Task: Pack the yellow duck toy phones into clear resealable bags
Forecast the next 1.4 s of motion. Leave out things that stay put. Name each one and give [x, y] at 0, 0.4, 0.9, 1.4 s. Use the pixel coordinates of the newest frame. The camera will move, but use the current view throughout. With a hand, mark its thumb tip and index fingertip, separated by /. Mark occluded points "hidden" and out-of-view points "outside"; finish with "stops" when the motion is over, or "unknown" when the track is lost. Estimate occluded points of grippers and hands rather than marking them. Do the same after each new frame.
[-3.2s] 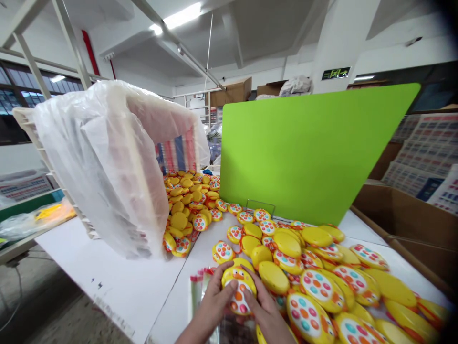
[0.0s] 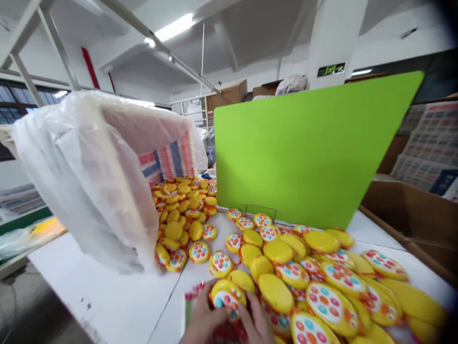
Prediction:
yellow duck toy phone: [228, 298] [230, 318] stops
left hand: [231, 308]/[223, 281] [227, 317]/[224, 290] outside/[222, 284] [230, 329]/[222, 286]

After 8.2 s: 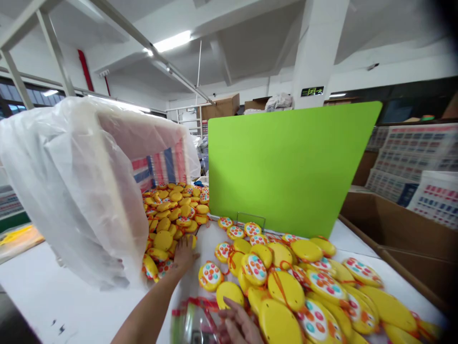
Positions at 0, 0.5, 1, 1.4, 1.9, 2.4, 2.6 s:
yellow duck toy phone: [189, 242] [210, 280] [227, 312] [226, 314] [225, 315] [226, 320] [227, 319]
left hand: [196, 252]/[192, 236] [201, 265]/[204, 264] [229, 330]/[220, 283] [236, 340]/[216, 280] [232, 338]/[213, 282] outside/[217, 286] [235, 342]/[217, 287]

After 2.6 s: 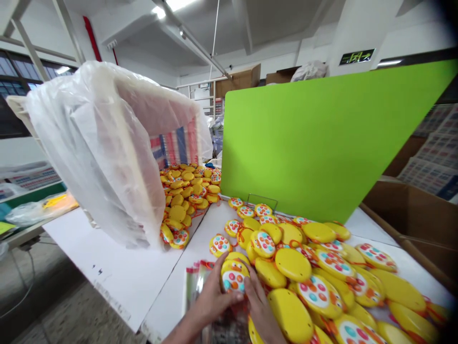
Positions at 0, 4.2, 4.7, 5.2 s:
yellow duck toy phone: hidden hidden [214, 275] [226, 278]
left hand: [242, 294]/[227, 252] [192, 237]/[201, 233] [203, 286]/[211, 266] [222, 286]/[215, 256]

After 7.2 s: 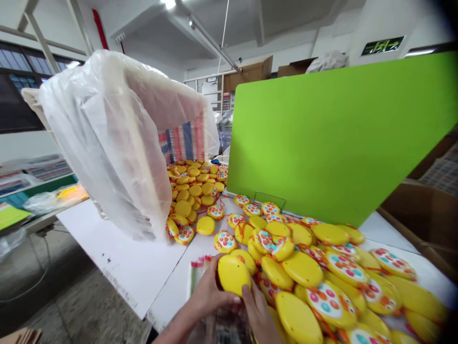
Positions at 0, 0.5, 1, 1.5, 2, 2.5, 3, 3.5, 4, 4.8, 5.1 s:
yellow duck toy phone: [234, 275] [241, 276] [236, 283] [233, 290] [235, 293] [230, 299] [317, 244] [315, 250] stops
yellow duck toy phone: [205, 226] [205, 226] [205, 226] [205, 226] [205, 226] [205, 226] [205, 226] [201, 218] [231, 272] [236, 286] [233, 285]
left hand: [241, 304]/[228, 259] [236, 268]/[236, 266] [230, 274]/[231, 276] [227, 278]/[228, 279] [224, 280]/[225, 285] [218, 283]/[221, 292] [209, 253]/[211, 243] [208, 225]/[206, 218] [230, 287]/[224, 253] [242, 311]/[227, 256] [232, 293]/[224, 255]

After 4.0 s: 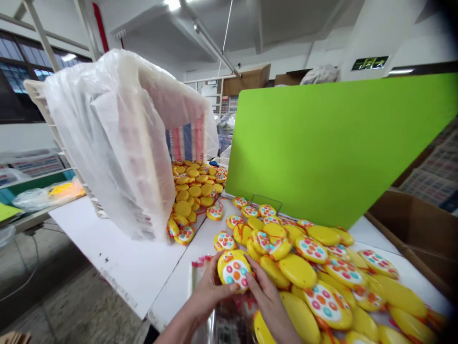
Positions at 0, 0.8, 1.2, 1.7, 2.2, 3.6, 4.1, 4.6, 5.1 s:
yellow duck toy phone: [234, 270] [239, 284] [236, 284] [216, 270] [214, 290] [215, 295] stops
left hand: [236, 284]/[227, 252] [247, 308]/[230, 255] [237, 290]/[227, 254] [224, 287]/[208, 245] [217, 298]/[209, 273] [221, 301]/[216, 279] [219, 302]/[215, 279] [219, 305]/[214, 280] [219, 306]/[215, 280]
right hand: [249, 272]/[245, 257] [245, 280]/[244, 268] [250, 283]/[245, 265] [246, 267]/[238, 257] [221, 273]/[218, 268] [228, 299]/[223, 295] [228, 301]/[220, 295] [226, 304]/[218, 300] [227, 300]/[219, 295]

